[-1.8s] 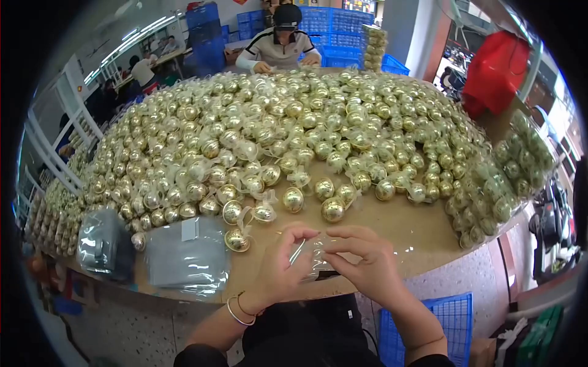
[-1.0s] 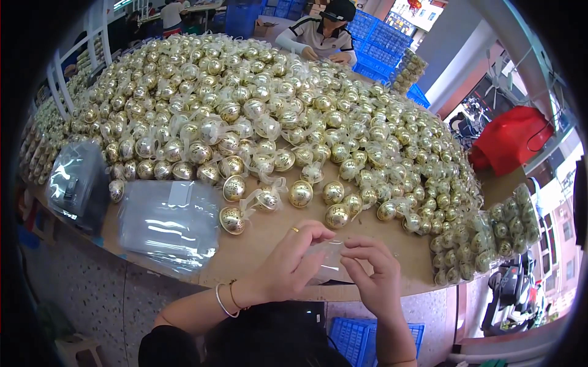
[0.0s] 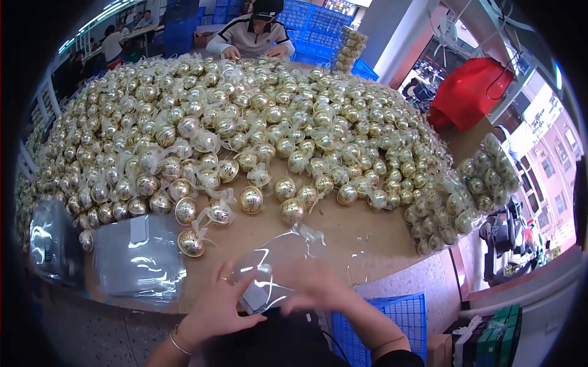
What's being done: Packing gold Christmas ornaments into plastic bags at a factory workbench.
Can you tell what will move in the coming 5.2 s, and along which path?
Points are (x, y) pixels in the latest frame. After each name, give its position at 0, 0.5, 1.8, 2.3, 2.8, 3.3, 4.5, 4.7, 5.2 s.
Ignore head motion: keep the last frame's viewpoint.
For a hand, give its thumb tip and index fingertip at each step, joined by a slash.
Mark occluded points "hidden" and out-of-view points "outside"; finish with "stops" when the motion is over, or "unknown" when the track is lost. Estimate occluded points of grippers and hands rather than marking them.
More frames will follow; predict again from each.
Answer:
clear plastic box: (278, 268) (276, 273) (272, 281) (280, 281) (278, 276) (274, 260) (274, 263) (276, 263) (264, 267)
gold ball ornament: (346, 195) (357, 215) hidden hidden hidden hidden hidden hidden hidden
gold ball ornament: (377, 198) (377, 198) (346, 218) (246, 294) (246, 283) stops
gold ornament with rim: hidden hidden hidden hidden hidden hidden (321, 158) (332, 192) (258, 234)
left hand: (258, 318)/(253, 275) (247, 317)/(251, 275) (246, 277)/(241, 251) (249, 275)/(245, 251) (265, 288)/(250, 251) (264, 285)/(252, 251) (258, 270)/(242, 234) (259, 270)/(241, 229) (272, 253)/(263, 214)
right hand: (282, 305)/(275, 273) (348, 223)/(366, 201) (333, 228)/(353, 211) (252, 308)/(246, 287) (306, 126)/(306, 124) (258, 94)/(266, 96) (312, 174)/(325, 141) (321, 213)/(341, 166) (323, 209)/(341, 170)

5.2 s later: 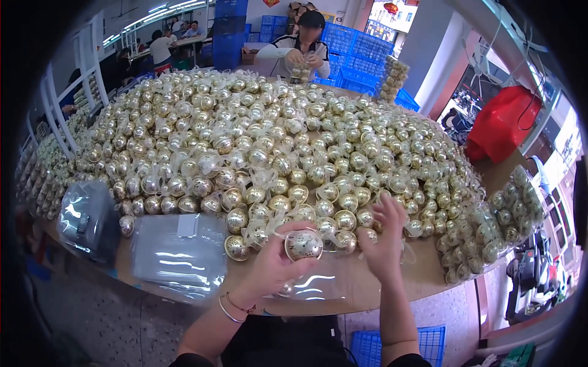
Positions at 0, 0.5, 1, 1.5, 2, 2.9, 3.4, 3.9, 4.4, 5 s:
clear plastic box: (308, 281) (308, 281) (308, 281) (308, 281) (308, 281) (317, 286) stops
gold ornament with rim: (303, 245) (225, 281) (203, 336) (212, 347) (217, 264) hidden hidden hidden hidden hidden
gold ball ornament: hidden hidden (368, 183) hidden hidden (324, 279) (303, 276) (301, 269) stops
gold ball ornament: hidden hidden hidden hidden hidden hidden hidden hidden (356, 173) (328, 291)
left hand: (314, 263)/(309, 227) (232, 286)/(227, 270) (204, 336)/(209, 333) (213, 345)/(214, 344) (224, 274)/(220, 268) (303, 313)/(300, 261) (305, 315)/(310, 270) (308, 311)/(310, 266) (308, 313)/(308, 267) (302, 312)/(304, 264)
right hand: (362, 229)/(381, 194) (350, 188)/(338, 176) (365, 193)/(365, 172) (327, 187)/(341, 172) (417, 189)/(418, 181) (326, 294)/(319, 269) (307, 282)/(305, 283) (324, 291)/(325, 290) (351, 187)/(365, 166) (344, 306)/(340, 281)

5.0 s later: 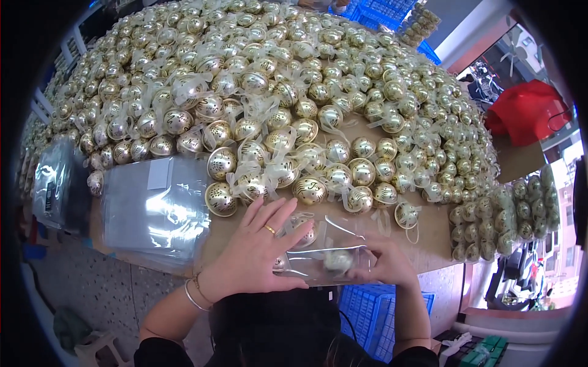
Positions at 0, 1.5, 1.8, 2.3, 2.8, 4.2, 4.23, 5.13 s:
clear plastic box: (320, 250) (308, 249) (310, 250) (302, 246) (302, 246) (302, 246) (302, 246) (321, 248)
gold ball ornament: (337, 261) hidden (303, 263) stops
gold ball ornament: hidden (329, 118) (368, 99) (194, 301) (195, 300) (204, 290) (204, 291) hidden
gold ball ornament: hidden hidden hidden hidden (350, 84) hidden hidden (385, 261)
left hand: (303, 284)/(310, 224) (311, 289)/(325, 252) (312, 290)/(328, 243) (188, 293)/(207, 286) (185, 291)/(194, 290) (199, 288)/(202, 288) (199, 281)/(202, 281) (308, 287)/(306, 232)
right hand: (350, 275)/(348, 243) (326, 128)/(326, 103) (365, 102)/(363, 89) (330, 104)/(333, 84) (346, 85)/(355, 79) (381, 78)/(379, 77) (396, 78)/(392, 78) (387, 262)/(403, 232)

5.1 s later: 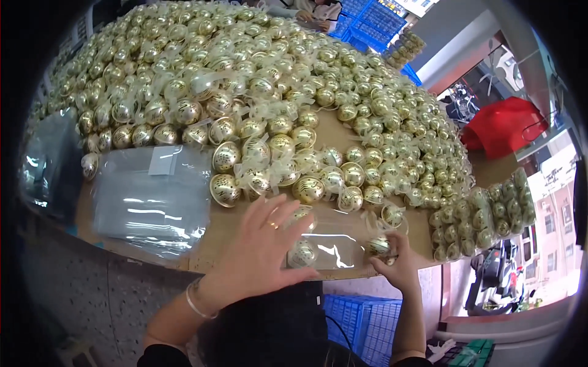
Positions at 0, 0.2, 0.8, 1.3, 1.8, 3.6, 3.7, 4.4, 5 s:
clear plastic box: (317, 241) (314, 242) (315, 245) (311, 247) (311, 246) (289, 241) (288, 238) (305, 235) (308, 251)
gold ball ornament: (379, 247) (361, 249) (348, 221) (348, 221) (348, 221) (353, 220) (357, 217) hidden hidden
gold ball ornament: hidden (365, 251) (369, 250) (331, 259) (341, 246) hidden hidden hidden hidden
left hand: (306, 278)/(305, 223) (314, 275)/(316, 217) (307, 276)/(316, 224) (306, 277)/(314, 225) (307, 276)/(314, 223) (316, 275)/(335, 245) (317, 274)/(337, 246) (297, 256)/(282, 192) (298, 268)/(310, 236)
right hand: (373, 261)/(387, 232) (351, 266)/(353, 235) (352, 265)/(368, 237) (338, 278)/(340, 253) (339, 265)/(354, 238) (326, 277)/(326, 268) (325, 276)/(327, 267) (381, 253)/(405, 230) (337, 269)/(343, 247)

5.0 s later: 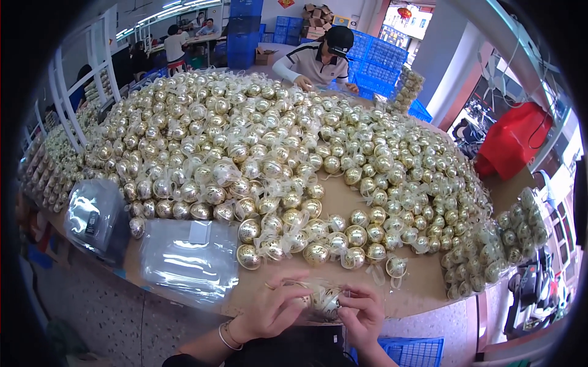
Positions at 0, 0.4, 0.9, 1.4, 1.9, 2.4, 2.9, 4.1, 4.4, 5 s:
clear plastic box: (314, 301) (312, 299) (318, 300) (320, 295) (316, 302) (305, 296) (494, 238) hidden hidden hidden
clear plastic box: hidden hidden hidden hidden hidden hidden hidden (304, 263) (318, 285) (317, 292)
left hand: (303, 313)/(310, 290) (307, 302)/(304, 287) (309, 304)/(312, 283) (314, 294)/(315, 276) (311, 318)/(309, 303) (286, 281)/(284, 267) (284, 271)/(288, 260) (238, 274)/(247, 267) (289, 286)/(264, 272) (316, 321)/(316, 288)
right hand: (336, 314)/(342, 298) (332, 302)/(335, 295) (331, 305)/(332, 295) (330, 299)/(331, 288) (316, 327)/(326, 309) (320, 326)/(333, 272) (489, 249)/(501, 234) (354, 269)/(346, 268) (361, 301)/(359, 301) (319, 301)/(328, 280)

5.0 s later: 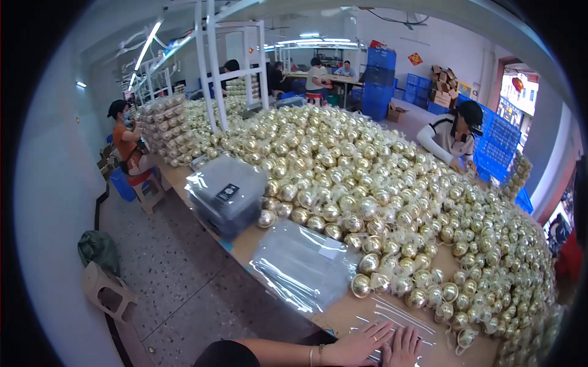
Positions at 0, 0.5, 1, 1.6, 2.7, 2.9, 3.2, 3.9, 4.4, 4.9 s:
clear plastic box: (390, 334) (390, 342) (428, 321) (420, 312) (406, 305) (407, 302) (409, 301) (410, 300) (403, 321) (396, 337)
left hand: (376, 360)/(392, 330) (387, 332)/(394, 313) (431, 301)/(446, 288) (401, 318)/(409, 296) (402, 293)/(408, 282) (402, 293)/(406, 284) (402, 298)/(413, 283) (405, 292)/(413, 281) (403, 312)/(406, 302) (353, 354)/(381, 321)
right hand: (388, 343)/(404, 327) (414, 344)/(440, 336) (477, 317)/(489, 303) (426, 329)/(437, 318) (423, 298)/(426, 292) (422, 296)/(426, 296) (418, 305)/(424, 297) (415, 311)/(422, 298) (417, 320)/(417, 309) (379, 363)/(395, 342)

